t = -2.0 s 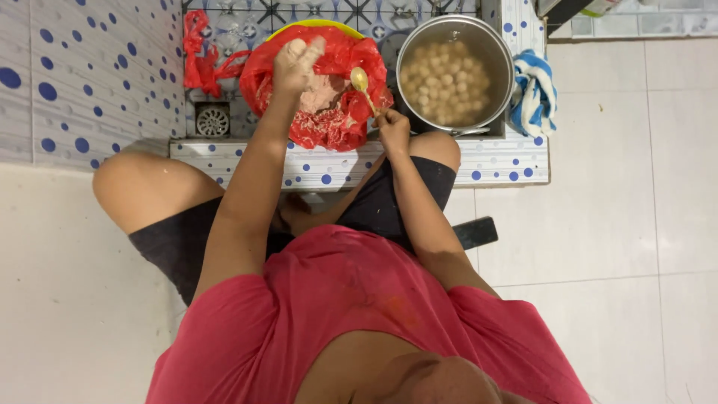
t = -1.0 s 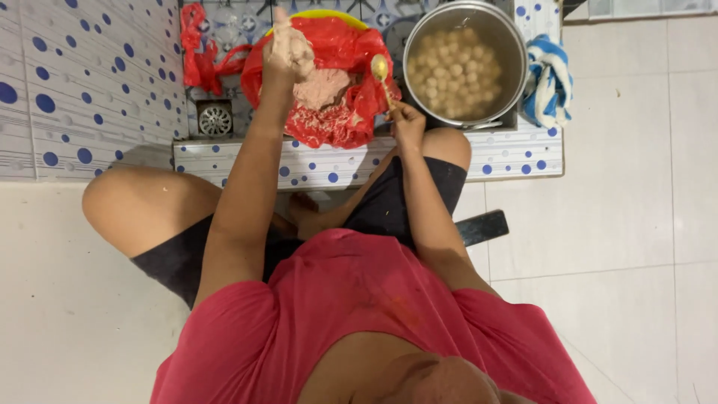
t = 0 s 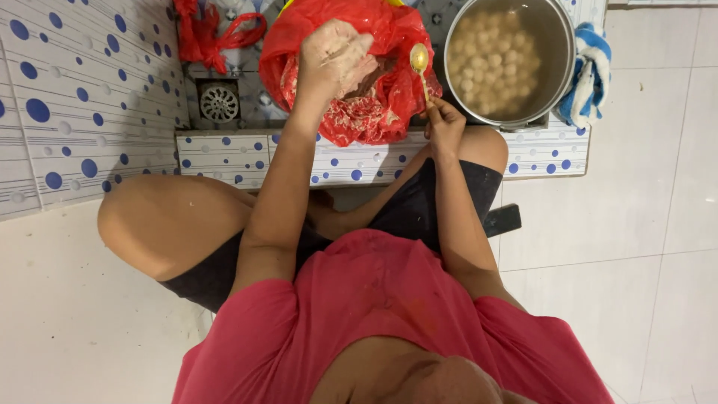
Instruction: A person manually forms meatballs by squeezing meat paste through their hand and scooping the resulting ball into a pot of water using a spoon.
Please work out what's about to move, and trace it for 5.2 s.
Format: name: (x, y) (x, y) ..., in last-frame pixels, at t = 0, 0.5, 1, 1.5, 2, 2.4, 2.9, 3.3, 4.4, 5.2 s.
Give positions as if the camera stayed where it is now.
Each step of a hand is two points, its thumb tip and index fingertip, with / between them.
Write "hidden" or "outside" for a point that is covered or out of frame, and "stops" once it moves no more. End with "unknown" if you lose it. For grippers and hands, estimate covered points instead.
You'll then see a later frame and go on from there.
gold spoon: (423, 76) (421, 76) (421, 77) (425, 74) (415, 55) (386, 55) (381, 80) (435, 88) (388, 118) (428, 77)
raw meatball: (333, 38) (332, 41) (340, 39) (339, 39) (342, 50) (342, 54) (358, 71) (422, 69) hidden hidden
left hand: (367, 39)/(359, 41) (364, 51)/(351, 55) (370, 55)/(362, 35) (370, 52)/(360, 46) (374, 67)/(363, 52) (374, 66)/(373, 63) (359, 79)/(360, 73) (346, 83)/(352, 81) (387, 87)/(388, 68) (351, 54)/(344, 54)
right hand: (431, 103)/(429, 96) (429, 103)/(427, 98) (429, 103)/(427, 97) (434, 103)/(432, 95) (442, 92)/(437, 76) (422, 87)/(412, 68) (409, 109)/(402, 96) (454, 113)/(450, 107) (412, 133)/(404, 130) (443, 104)/(438, 98)

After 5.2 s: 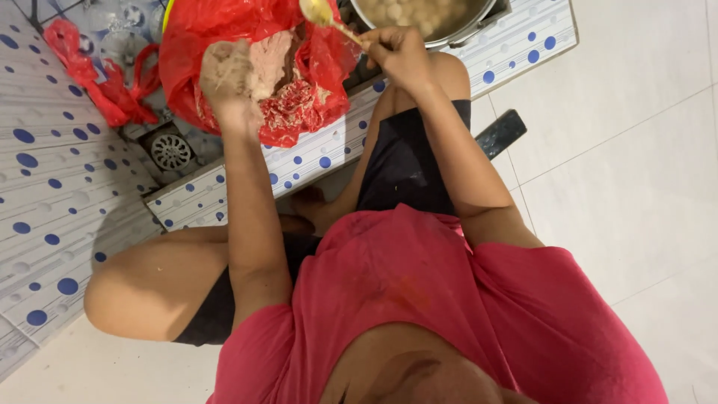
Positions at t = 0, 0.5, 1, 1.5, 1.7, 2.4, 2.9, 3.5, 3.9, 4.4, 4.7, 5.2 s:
gold spoon: (335, 26) (344, 18) (349, 20) (348, 14) (346, 11) (347, 9) (345, 11) (329, 12) (245, 59) (254, 80) (285, 86) outside
raw meatball: hidden hidden (229, 66) (222, 67) (217, 62) (216, 67) (219, 65) (220, 64) (220, 67) (250, 65) (260, 82) outside
left hand: (237, 46)/(230, 50) (239, 69)/(248, 58) (257, 65)/(246, 53) (225, 52)/(238, 48) (246, 51)/(237, 48) (218, 59)/(236, 62) (259, 57)/(239, 63) (256, 60)/(235, 37) (260, 61)/(254, 64) (271, 68)/(266, 60) (280, 73)/(269, 65) (269, 71)/(268, 79)
right hand: (367, 47)/(358, 43) (363, 38)/(356, 32) (366, 37)/(362, 29) (367, 34)/(361, 28) (367, 34)/(361, 28) (368, 33)/(363, 29) (367, 34)/(362, 28) (352, 37)/(349, 27) (296, 73)/(273, 62) (298, 96)/(284, 86) (325, 94)/(318, 92) (428, 8)/outside

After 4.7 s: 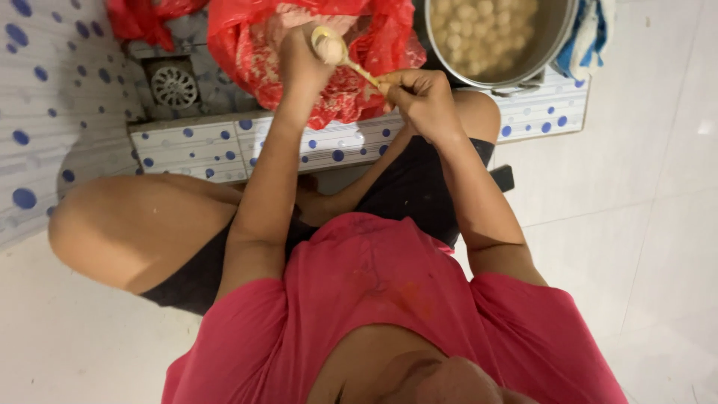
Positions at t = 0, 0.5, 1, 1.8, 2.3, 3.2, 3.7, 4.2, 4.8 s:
gold spoon: (351, 64) (472, 26) (425, 31) (352, 73) (366, 41) (342, 60) (404, 29) (419, 29) (416, 29)
raw meatball: (329, 49) (458, 14) hidden hidden hidden hidden hidden hidden hidden
left hand: (334, 50)/(327, 38) (324, 44)/(322, 51) (325, 29)/(302, 2) (307, 6)/(303, 24) outside/(318, 7) (309, 10)/(321, 18) (331, 30)/(319, 25) (313, 12)/(324, 44) (339, 40)/(335, 36)
right hand: (386, 86)/(380, 82) (483, 48)/(481, 36) (445, 68)/(441, 49) (373, 108)/(366, 90) (400, 87)/(390, 62) (385, 92)/(373, 67) (420, 65)/(419, 52) stops

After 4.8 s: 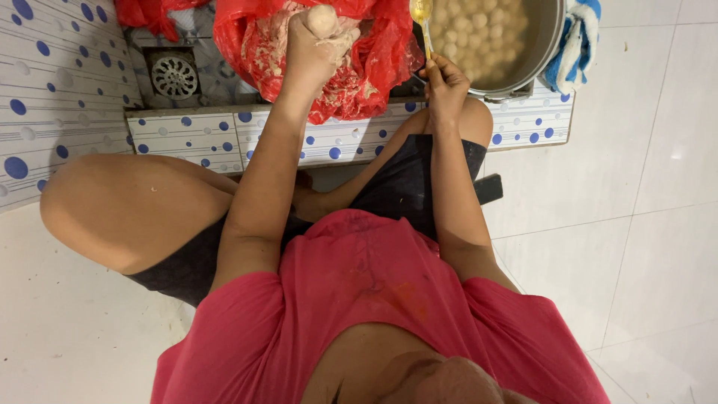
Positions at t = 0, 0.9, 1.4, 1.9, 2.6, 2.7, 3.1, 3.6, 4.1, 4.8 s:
gold spoon: (425, 29) (425, 29) (425, 30) (424, 30) (389, 25) (381, 27) (361, 48) (378, 73) (470, 51) (469, 49)
raw meatball: (322, 19) (324, 21) (326, 17) (322, 17) (335, 24) (331, 24) (333, 30) (360, 54) (458, 36) hidden
left hand: (355, 30)/(351, 26) (356, 32)/(351, 28) (363, 22)/(357, 13) (364, 29)/(351, 24) (371, 38)/(357, 27) (369, 37)/(358, 25) (356, 46)/(356, 38) (344, 61)/(342, 44) (334, 53)/(337, 53) (339, 49)/(338, 53)
right hand: (432, 61)/(430, 52) (432, 61)/(430, 53) (432, 62)/(430, 55) (432, 62)/(429, 54) (418, 63)/(414, 45) (412, 66)/(406, 45) (393, 84)/(382, 64) (409, 93)/(402, 86) (484, 69)/(481, 60) (483, 67)/(479, 61)

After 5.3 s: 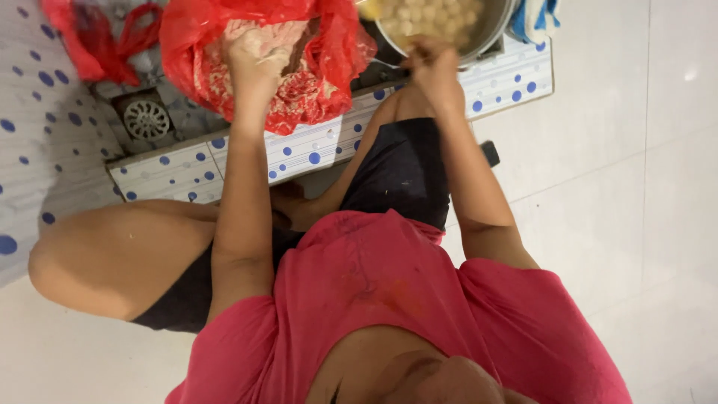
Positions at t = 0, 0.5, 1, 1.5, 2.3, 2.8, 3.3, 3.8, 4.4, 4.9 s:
gold spoon: (385, 29) (300, 85) (300, 92) (302, 70) (300, 30) (293, 92) (304, 63) (300, 87) (307, 71) (335, 46)
left hand: (280, 52)/(268, 41) (259, 32)/(252, 30) (254, 43)/(245, 37) (241, 20)/(254, 17) (220, 17)/(255, 1) (209, 32)/(262, 9) (213, 41)/(267, 17) (222, 34)/(254, 32) (269, 23)/(294, 36) (254, 24)/(245, 28)
right hand: (412, 54)/(406, 41) (334, 112)/(321, 104) (331, 127)/(319, 107) (340, 102)/(320, 78) (344, 74)/(329, 45) (323, 124)/(310, 103) (331, 100)/(316, 77) (331, 106)/(319, 97) (355, 89)/(338, 75) (362, 75)/(353, 64)

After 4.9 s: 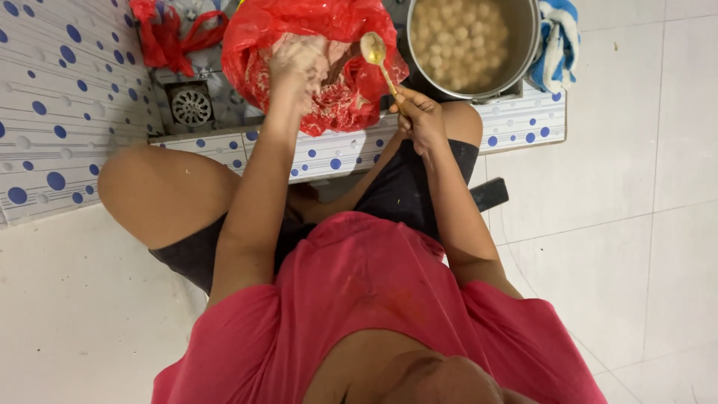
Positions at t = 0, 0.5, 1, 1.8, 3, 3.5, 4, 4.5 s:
left hand: (319, 38)/(309, 41) (327, 49)/(333, 49) (347, 64)/(334, 55) (349, 66)/(339, 57) (327, 35)/(331, 54) (343, 61)/(332, 62) (349, 63)/(339, 46) (345, 59)/(334, 59)

